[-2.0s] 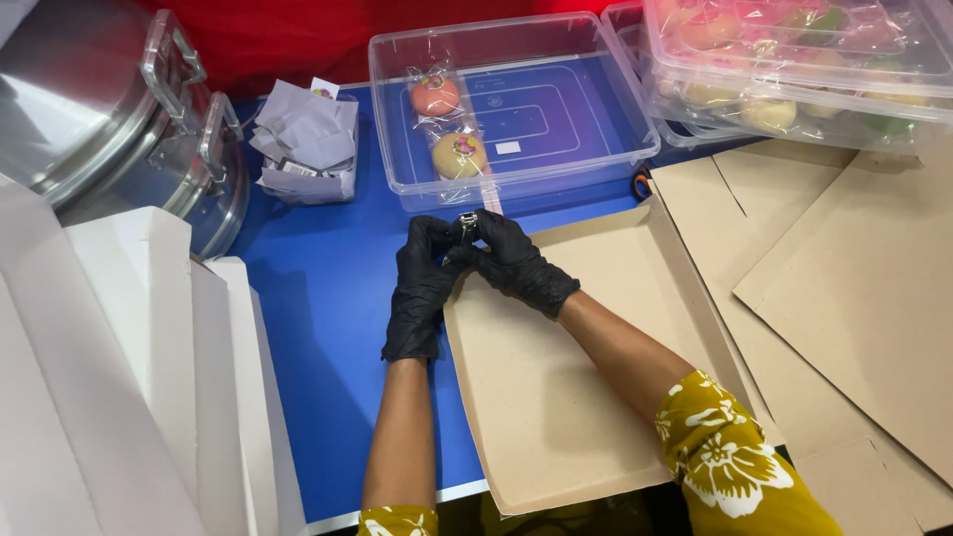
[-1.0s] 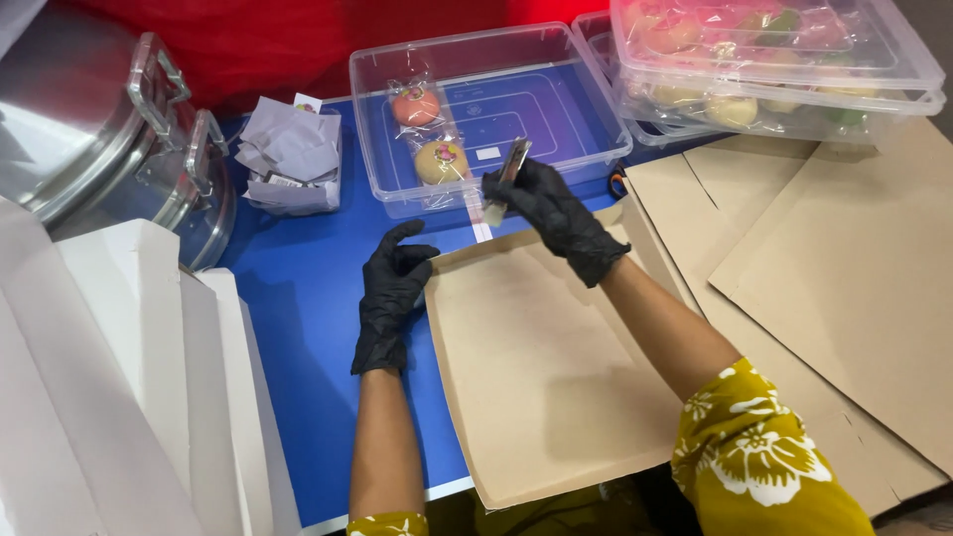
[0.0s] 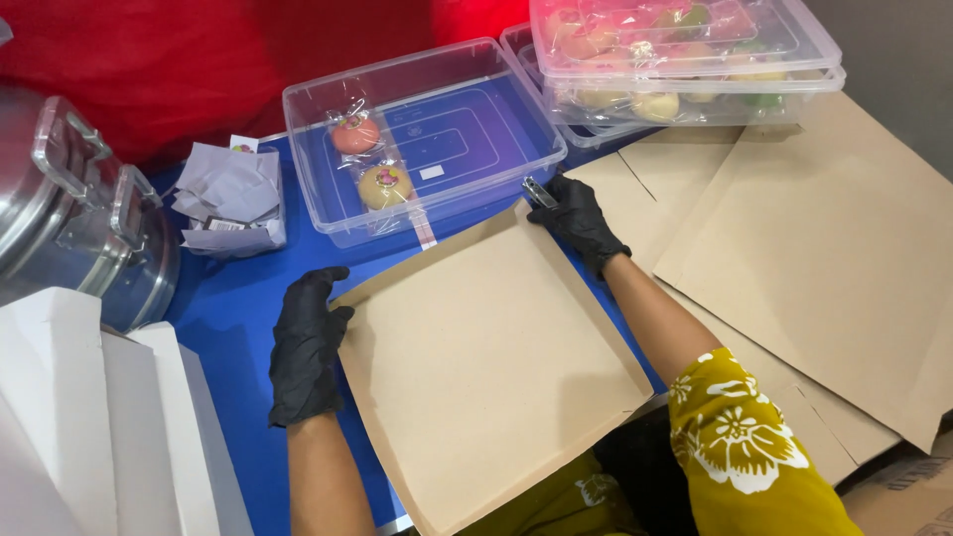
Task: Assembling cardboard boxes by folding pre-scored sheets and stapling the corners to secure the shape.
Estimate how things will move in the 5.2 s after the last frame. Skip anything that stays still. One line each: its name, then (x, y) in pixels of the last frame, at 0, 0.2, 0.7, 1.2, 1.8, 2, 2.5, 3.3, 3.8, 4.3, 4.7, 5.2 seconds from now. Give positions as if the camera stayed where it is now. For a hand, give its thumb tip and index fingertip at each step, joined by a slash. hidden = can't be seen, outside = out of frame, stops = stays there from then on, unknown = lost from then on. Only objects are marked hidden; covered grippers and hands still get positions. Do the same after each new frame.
brown cardboard box tray: (488, 365) (493, 372) (477, 392) (465, 401) (478, 394) (479, 395) (494, 397) (528, 372) (528, 386) (506, 410) (437, 396) (447, 421)
small metal stapler: (541, 195) (532, 199) (525, 220) (513, 236) (535, 223) (535, 220) (539, 218) (473, 245) (473, 280) (478, 267) (486, 224) (491, 234)
left hand: (344, 302)/(338, 263) (404, 259)/(412, 232) (485, 257)/(493, 246) (491, 261)/(490, 246) (481, 246)/(482, 245) (480, 247)/(480, 246) (484, 245)/(479, 238) (375, 274)/(373, 258) (384, 295)/(381, 264) (394, 296)/(361, 259) (404, 251)/(396, 182) (449, 275)/(447, 219)
right hand: (530, 213)/(542, 198) (526, 219)/(533, 200) (510, 239)/(518, 222) (509, 256)/(510, 238) (519, 247)/(531, 223) (519, 245)/(534, 221) (513, 242)/(535, 217) (484, 253)/(473, 233) (488, 285)/(466, 263) (496, 286)/(475, 264) (484, 249)/(484, 235) (475, 259)/(485, 241)

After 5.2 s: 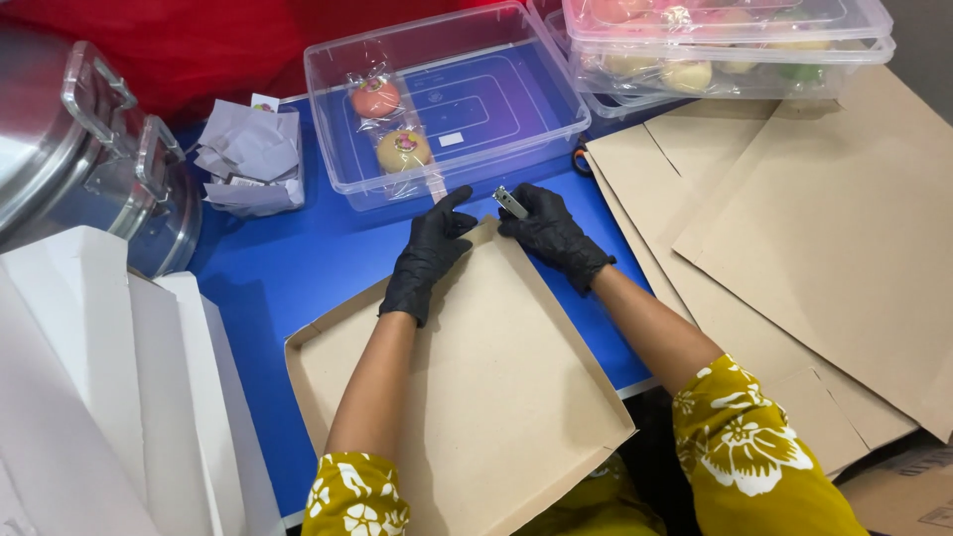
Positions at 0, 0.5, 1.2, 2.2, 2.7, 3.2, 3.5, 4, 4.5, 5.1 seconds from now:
brown cardboard box tray: (459, 387) (466, 380) (469, 389) (473, 386) (474, 384) (482, 391) (488, 377) (481, 366) (457, 376) (452, 397)
small metal stapler: (511, 204) (529, 203) (515, 212) (521, 204) (510, 234) (496, 235) (525, 222) (526, 234) (499, 262) (515, 235)
left hand: (466, 245)/(466, 188) (469, 242)/(465, 217) (487, 236)/(483, 213) (478, 230)/(478, 209) (485, 231)/(482, 213) (496, 237)/(492, 215) (508, 227)/(513, 204) (437, 217)/(439, 207) (434, 216)/(426, 210) (500, 253)/(502, 226)
right hand: (493, 229)/(504, 211) (503, 227)/(516, 213) (497, 239)/(509, 219) (502, 228)/(521, 207) (495, 249)/(500, 220) (491, 248)/(496, 222) (515, 237)/(529, 215) (535, 258)/(532, 233) (507, 285)/(508, 264) (510, 248)/(520, 230)

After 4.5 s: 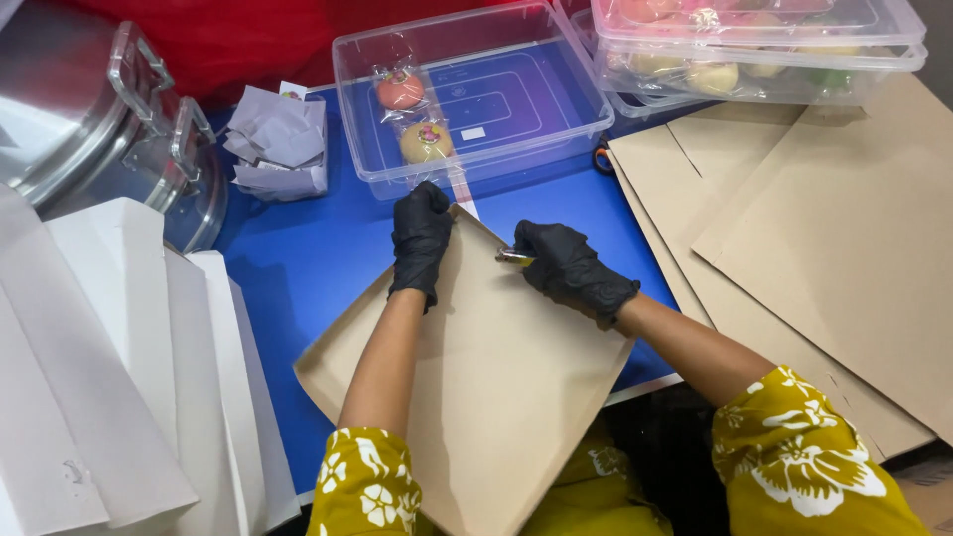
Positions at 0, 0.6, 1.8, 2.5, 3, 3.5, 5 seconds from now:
brown cardboard box tray: (468, 369) (463, 389) (470, 381) (469, 372) (473, 377) (473, 377) (470, 369)
small metal stapler: (515, 258) (532, 231) (592, 198) (570, 194) (542, 219) (536, 216) (536, 214)
left hand: (451, 210)/(444, 204) (516, 249)/(519, 222) (517, 248)/(512, 239) (518, 244)/(509, 236) (517, 245)/(510, 246) (518, 248)/(510, 244) (545, 237)/(524, 217)
right hand: (522, 280)/(523, 260) (526, 244)/(536, 227) (582, 178)/(567, 179) (543, 203)/(545, 177) (531, 236)/(520, 206) (526, 230)/(519, 221) (523, 229)/(522, 217)

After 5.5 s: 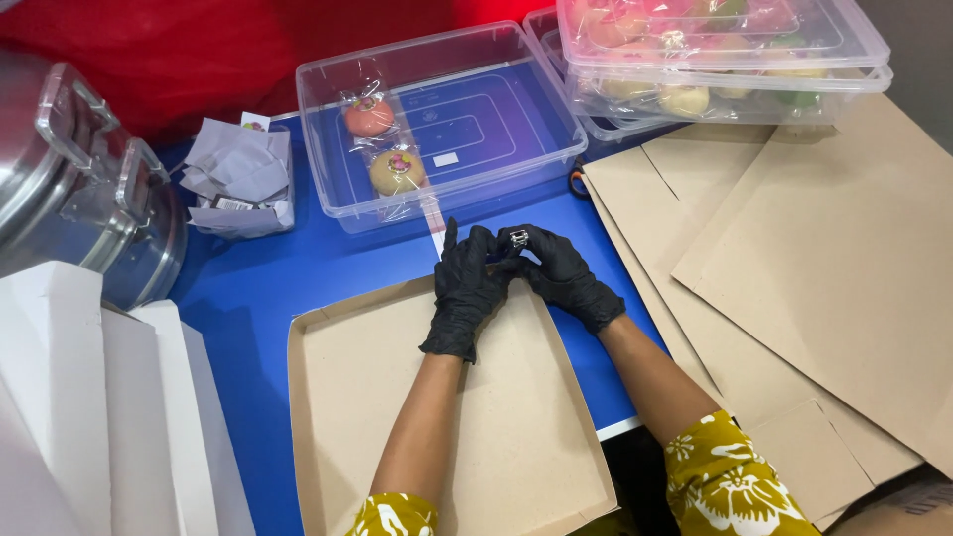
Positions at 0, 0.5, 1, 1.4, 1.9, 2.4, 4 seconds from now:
brown cardboard box tray: (447, 406) (450, 405) (449, 404) (496, 365) (494, 366) (486, 365) (421, 159)
small metal stapler: (515, 243) (520, 241) (560, 231) (601, 226) (546, 253) (571, 273) hidden
left hand: (515, 264)/(492, 253) (491, 267)/(488, 239) (483, 264)/(485, 232) (397, 267)/(385, 229) (393, 305)/(363, 270) (381, 337)/(359, 315) (4, 415)/(161, 267)
right hand: (502, 258)/(500, 245) (502, 256)/(496, 228) (526, 266)/(549, 227) (567, 247)/(583, 231) (542, 264)/(546, 250) (568, 289)/(576, 268) (581, 29)/outside

